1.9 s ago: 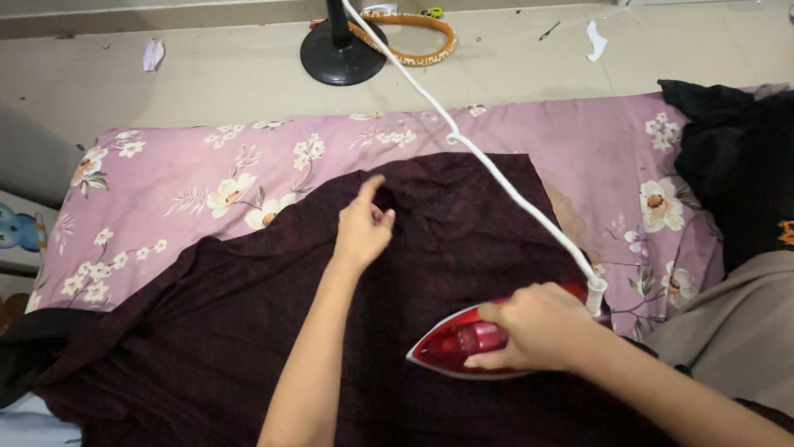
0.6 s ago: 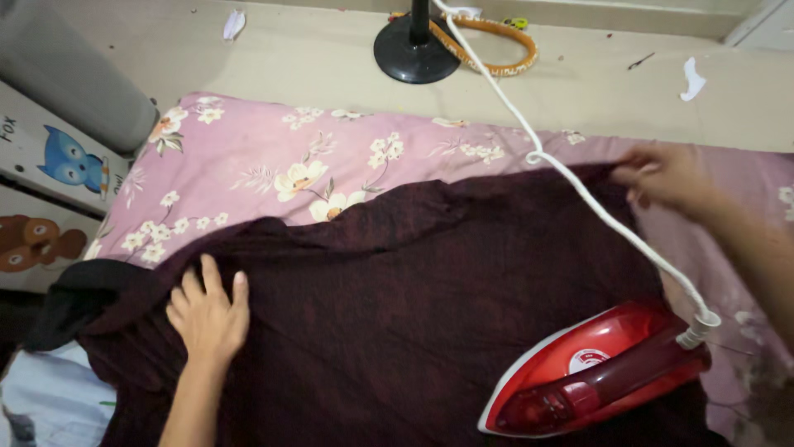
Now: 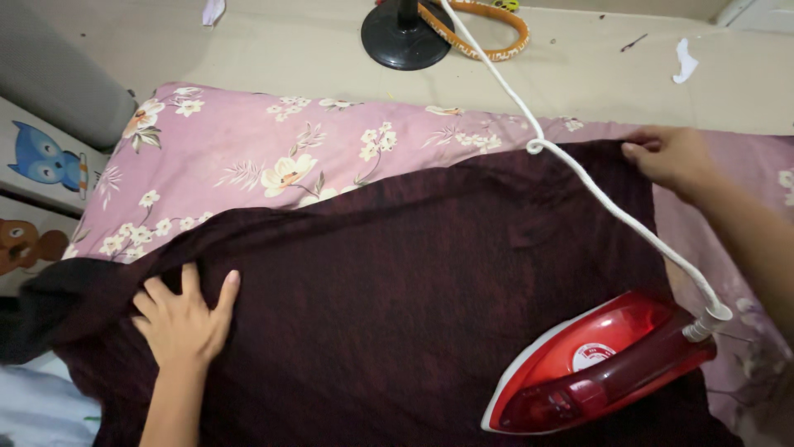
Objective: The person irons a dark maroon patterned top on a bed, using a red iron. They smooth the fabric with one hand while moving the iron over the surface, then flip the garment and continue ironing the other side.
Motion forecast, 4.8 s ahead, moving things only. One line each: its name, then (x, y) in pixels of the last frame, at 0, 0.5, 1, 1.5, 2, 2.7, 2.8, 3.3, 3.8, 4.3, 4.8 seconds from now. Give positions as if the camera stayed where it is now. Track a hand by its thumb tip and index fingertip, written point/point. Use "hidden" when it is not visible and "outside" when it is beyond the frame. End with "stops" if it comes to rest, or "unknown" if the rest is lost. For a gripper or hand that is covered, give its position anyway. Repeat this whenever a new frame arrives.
red iron: (602, 368) (602, 368) (573, 349) (601, 200) (588, 276) (624, 199) (602, 210) (373, 240) (413, 235) (668, 233) (447, 283)
left hand: (235, 279)/(188, 263) (290, 367)/(269, 337) (314, 372)/(283, 351) (307, 358)/(257, 302) (308, 361)/(243, 305) (252, 337)/(201, 312) (235, 337)/(184, 314) (227, 346)/(158, 329) (240, 342)/(172, 325) (232, 341)/(175, 323) (200, 347)/(177, 319)
right hand: (625, 150)/(622, 142) (679, 335)/(649, 316) (552, 405)/(569, 359) (556, 183)/(603, 167) (550, 296)/(596, 275) (577, 195)/(614, 189) (558, 220)/(590, 199) (290, 270)/(340, 229) (333, 245)/(392, 220) (623, 221)/(666, 217) (389, 325)/(432, 275)

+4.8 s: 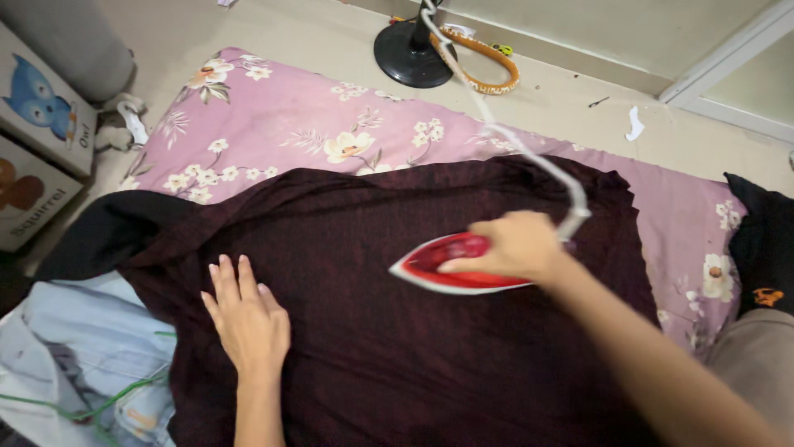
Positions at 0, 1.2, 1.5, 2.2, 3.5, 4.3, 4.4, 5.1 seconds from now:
red iron: (475, 262) (646, 287) (543, 312) (662, 295) (655, 324) (688, 303) (690, 295) (673, 231)
dark maroon patterned top: (416, 308) (416, 308) (428, 324) (442, 326) (443, 264) (411, 266) (413, 261) (429, 288)
left hand: (262, 287)/(241, 259) (499, 439)/(501, 390) outside/(481, 442) (477, 443)/(471, 432) (694, 219)/(693, 211) (586, 183)/(582, 152) (592, 165)/(588, 146) (585, 207)/(585, 178)
right hand: (451, 278)/(481, 245) (622, 266)/(649, 277) (515, 317)/(542, 297) (644, 257)/(666, 273) (611, 348)/(612, 339) (655, 296)/(670, 288) (658, 287)/(673, 278) (659, 195)/(684, 209)

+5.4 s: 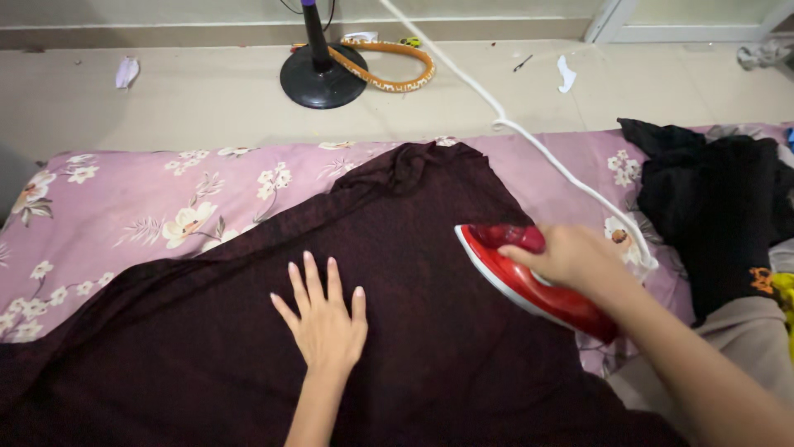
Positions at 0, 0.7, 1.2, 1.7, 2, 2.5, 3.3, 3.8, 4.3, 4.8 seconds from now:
red iron: (536, 278) (513, 249) (490, 339) (458, 326) (390, 354) (282, 265) (320, 419) (235, 309) (238, 350) outside
left hand: (359, 289)/(327, 257) (364, 280)/(331, 252) (321, 427)/(276, 380) (264, 440)/(233, 413) (193, 406)/(188, 394) (186, 404)/(137, 364) (167, 411)/(135, 371) (175, 416)/(120, 373) (163, 422)/(119, 376) (159, 426)/(120, 381)
right hand: (503, 251)/(542, 245) (481, 219)/(513, 219) (463, 355)/(498, 310) (431, 336)/(460, 302) (374, 377)/(403, 331) (248, 262)/(289, 228) (312, 446)/(335, 392) (205, 308)/(251, 274) (197, 360)/(249, 319) outside/(309, 415)

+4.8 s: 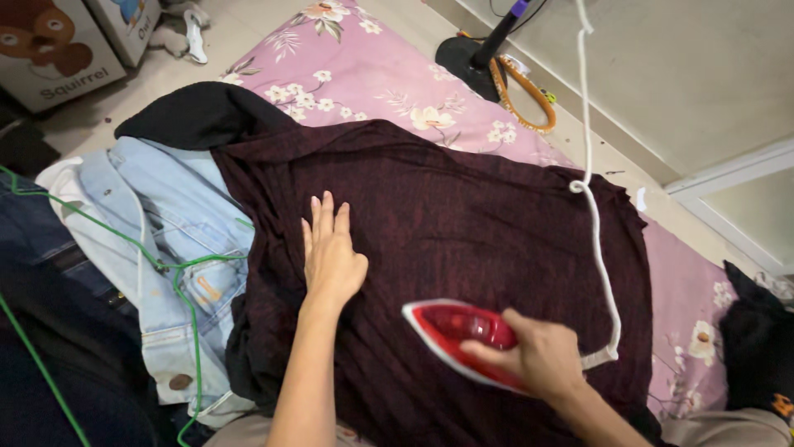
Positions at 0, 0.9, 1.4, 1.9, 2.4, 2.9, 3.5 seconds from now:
red iron: (481, 344) (466, 285) (514, 337) (487, 202) (503, 348) (563, 283) (578, 314)
left hand: (348, 256)/(341, 202) (354, 250)/(340, 198) (357, 249)/(348, 197) (359, 250)/(349, 195) (358, 247)/(350, 195) (421, 255)/(407, 217) (433, 273)/(417, 233)
right hand: (467, 349)/(502, 331) (446, 281)/(483, 267) (501, 344)/(534, 328) (467, 179)/(502, 182) (495, 365)/(516, 341) (552, 268)/(587, 270) (561, 308)/(581, 304)

